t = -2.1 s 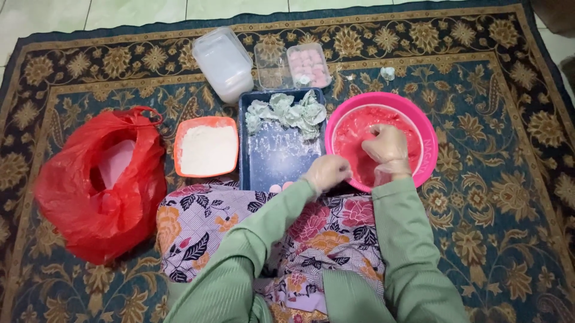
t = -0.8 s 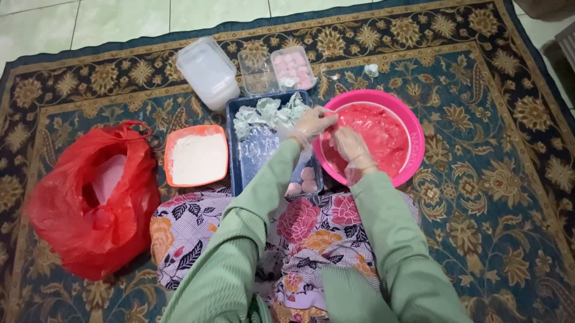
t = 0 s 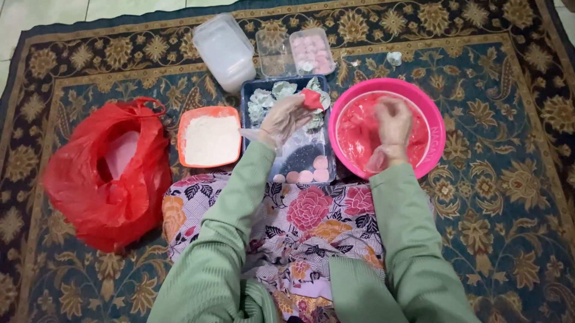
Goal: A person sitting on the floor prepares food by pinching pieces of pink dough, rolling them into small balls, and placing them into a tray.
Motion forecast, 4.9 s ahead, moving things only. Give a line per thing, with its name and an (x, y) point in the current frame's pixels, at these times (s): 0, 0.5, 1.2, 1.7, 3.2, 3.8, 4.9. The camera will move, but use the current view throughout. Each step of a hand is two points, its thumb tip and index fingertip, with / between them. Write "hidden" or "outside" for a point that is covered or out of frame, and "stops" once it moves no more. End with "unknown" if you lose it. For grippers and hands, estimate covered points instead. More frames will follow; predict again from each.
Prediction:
small piece of pink dough: (311, 100) (287, 137) (294, 138) stops
left hand: (304, 95)/(309, 98) (284, 130)/(284, 132) (293, 135)/(294, 135) (294, 134)/(295, 138) (293, 138)/(293, 135) (287, 134)/(295, 132) (287, 135)/(288, 137)
right hand: (372, 106)/(378, 98) (321, 130)/(324, 123) (295, 141)/(300, 133) (290, 144)/(291, 137) (294, 134)/(297, 129) (310, 130)/(308, 123) (298, 142)/(299, 135)

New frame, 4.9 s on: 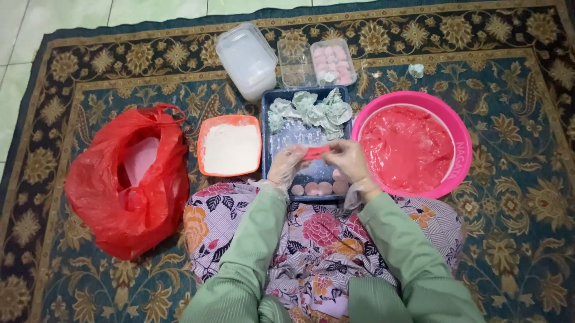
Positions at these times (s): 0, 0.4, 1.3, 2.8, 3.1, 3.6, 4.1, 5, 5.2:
small piece of pink dough: (314, 153) (317, 145) (314, 160) (316, 158) (314, 155) (319, 141) (314, 154) (322, 144) (319, 142)
left hand: (307, 148)/(307, 150) (295, 147)/(294, 145) (310, 155)/(312, 158) (317, 152)/(318, 156) (309, 149)/(308, 152) (298, 141)/(303, 139) (308, 152)/(315, 153) (300, 145)/(299, 145) (301, 147)/(309, 143)
right hand: (319, 156)/(320, 150) (336, 149)/(337, 137) (308, 166)/(308, 155) (309, 166)/(308, 150) (314, 159)/(319, 151) (342, 134)/(341, 123) (306, 169)/(314, 138) (342, 138)/(349, 133) (332, 144)/(340, 128)

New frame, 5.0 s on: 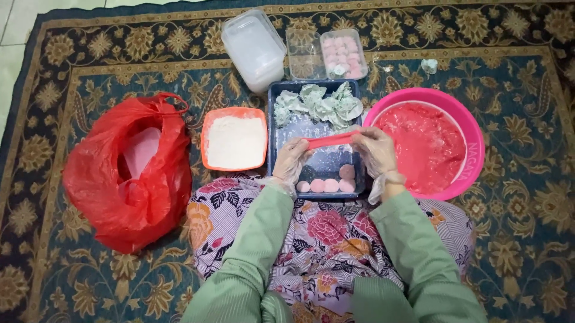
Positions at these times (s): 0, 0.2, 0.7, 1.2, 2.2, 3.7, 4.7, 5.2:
small piece of pink dough: (331, 140) (329, 138) (324, 149) (322, 149) (323, 152) (320, 151) (329, 139) (319, 147)
left hand: (307, 140)/(307, 140) (310, 142)/(317, 138) (319, 143)/(327, 145) (316, 142)/(322, 145) (323, 141)/(327, 145) (316, 143)/(324, 152) (308, 139)/(308, 144) (309, 138)/(325, 143)
right hand: (352, 134)/(359, 129) (343, 141)/(351, 124) (316, 163)/(324, 133) (317, 162)/(325, 133) (318, 159)/(321, 142) (318, 162)/(326, 130) (349, 136)/(353, 125) (325, 154)/(326, 134)

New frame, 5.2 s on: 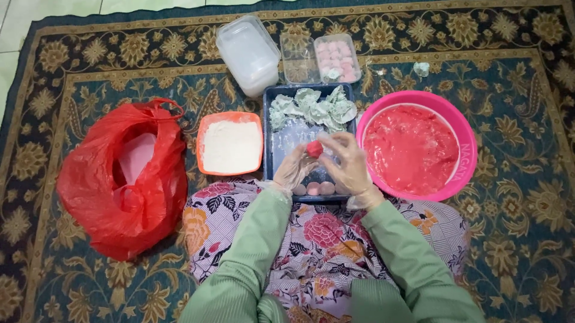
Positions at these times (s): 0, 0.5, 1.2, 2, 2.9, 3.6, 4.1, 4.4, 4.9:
small piece of pink dough: (314, 149) (317, 156) (319, 142) (326, 148) (317, 157) (321, 143) (320, 156) (318, 156) (320, 150)
left hand: (304, 140)/(320, 145) (320, 150)/(319, 155) (290, 135)/(288, 137) (329, 169)/(326, 148) (319, 154)/(318, 155) (300, 143)/(300, 142) (326, 158)/(325, 153) (315, 150)/(317, 152) (308, 144)/(308, 145)
right hand: (320, 156)/(320, 137) (311, 163)/(313, 146) (340, 143)/(347, 138) (330, 145)/(330, 143) (313, 159)/(314, 151) (344, 136)/(346, 128) (310, 160)/(317, 139) (309, 166)/(311, 146) (327, 149)/(335, 140)

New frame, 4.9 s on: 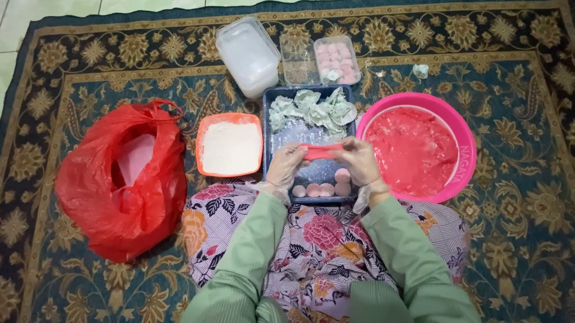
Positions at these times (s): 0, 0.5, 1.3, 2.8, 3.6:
small piece of pink dough: (320, 152) (317, 141) (317, 153) (317, 152) (320, 140)
left hand: (308, 146)/(307, 147) (295, 142)/(295, 133) (317, 154)/(293, 130) (307, 145)/(307, 147) (279, 136)/(283, 135)
right hand: (326, 151)/(334, 142) (345, 141)/(340, 132) (321, 152)/(323, 146) (319, 154)/(326, 145) (357, 139)/(366, 136)

